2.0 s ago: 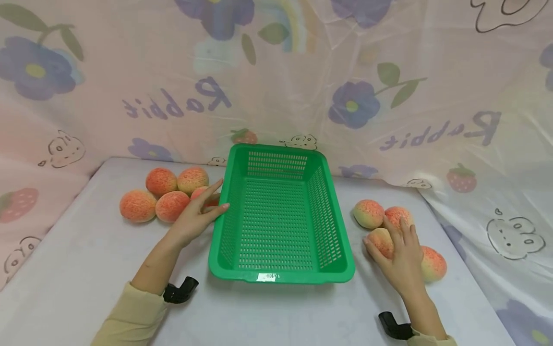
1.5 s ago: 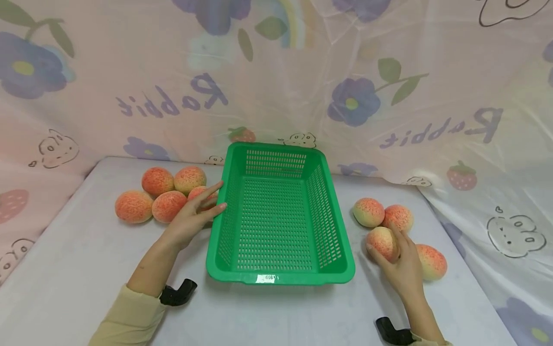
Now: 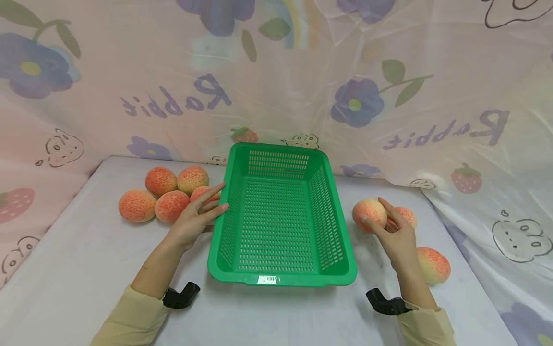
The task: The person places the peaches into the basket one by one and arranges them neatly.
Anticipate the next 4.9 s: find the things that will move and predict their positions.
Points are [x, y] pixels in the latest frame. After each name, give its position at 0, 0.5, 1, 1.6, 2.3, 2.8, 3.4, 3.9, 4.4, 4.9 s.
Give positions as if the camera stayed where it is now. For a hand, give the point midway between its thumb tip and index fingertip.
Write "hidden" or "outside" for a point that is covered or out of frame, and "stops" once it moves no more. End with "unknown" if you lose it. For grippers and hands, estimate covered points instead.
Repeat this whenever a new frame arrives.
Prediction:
red and yellow peach: [371, 215] [364, 202] [358, 194] [347, 185] [331, 173] [322, 167] [305, 164] [296, 175] [295, 181] [294, 182]
right hand: [376, 207] [369, 194] [362, 185] [351, 176] [334, 162] [325, 155] [308, 155] [300, 164] [297, 172] [296, 173]

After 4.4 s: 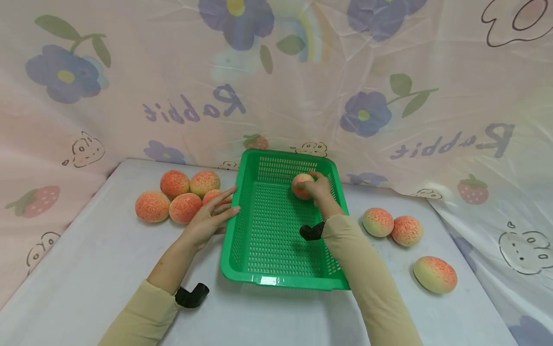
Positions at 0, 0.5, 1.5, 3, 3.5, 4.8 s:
right hand: [306, 178] [305, 179] [314, 172] [369, 184] [374, 193] [378, 214]

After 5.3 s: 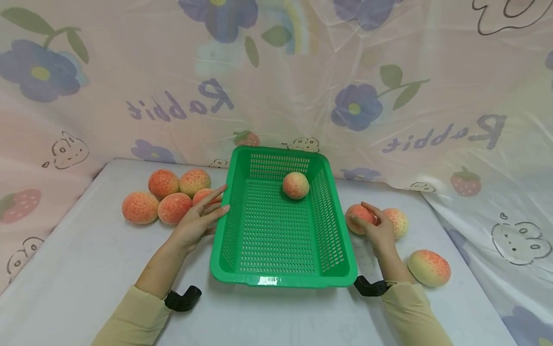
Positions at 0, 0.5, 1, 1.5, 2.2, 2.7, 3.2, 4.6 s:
red and yellow peach: [360, 219] [364, 213] [367, 201] [362, 186] [337, 167] [318, 163] [301, 162] [260, 176]
right hand: [363, 210] [370, 202] [373, 189] [369, 173] [344, 154] [325, 149] [307, 149] [263, 164]

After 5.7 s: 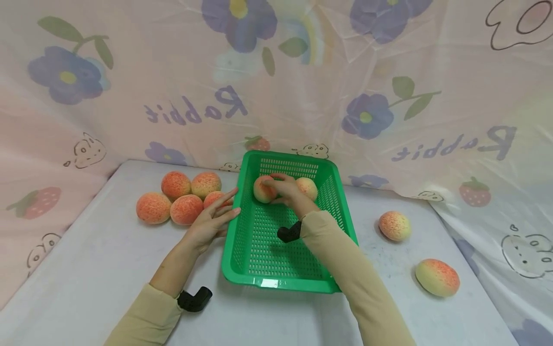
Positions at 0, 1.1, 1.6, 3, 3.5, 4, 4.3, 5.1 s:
red and yellow peach: [395, 226] [395, 226] [395, 226] [395, 226] [396, 225] [397, 225] [393, 221] [374, 192]
right hand: [268, 178] [303, 167] [339, 169] [409, 198] [407, 214] [405, 218] [402, 214] [382, 186]

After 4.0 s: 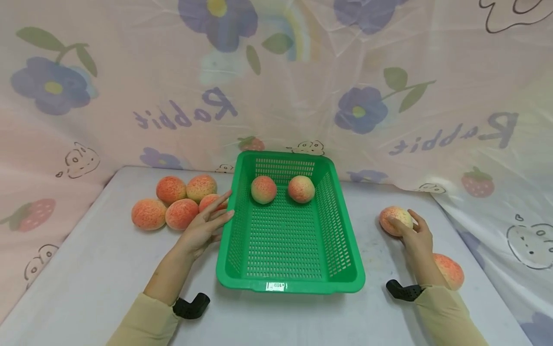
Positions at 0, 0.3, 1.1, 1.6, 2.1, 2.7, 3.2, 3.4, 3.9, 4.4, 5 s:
red and yellow peach: [396, 221] [391, 217] [369, 189] [357, 171] [333, 158] [303, 160] [288, 170] [284, 175] [276, 190] [264, 207] [259, 208]
right hand: [405, 213] [401, 209] [379, 181] [367, 163] [342, 149] [312, 151] [297, 160] [291, 164] [278, 181] [266, 197] [262, 200]

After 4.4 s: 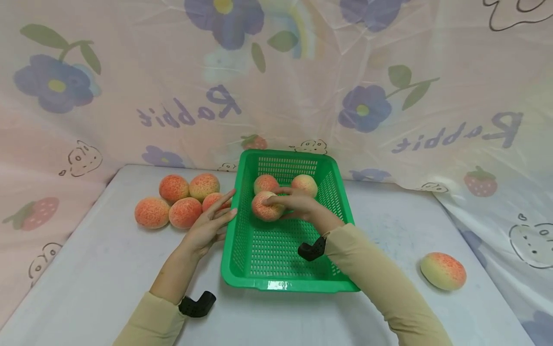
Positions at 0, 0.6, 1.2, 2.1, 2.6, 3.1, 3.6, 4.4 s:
right hand: [269, 196] [265, 199] [270, 198] [291, 183] [311, 184] [340, 186] [369, 194] [415, 213]

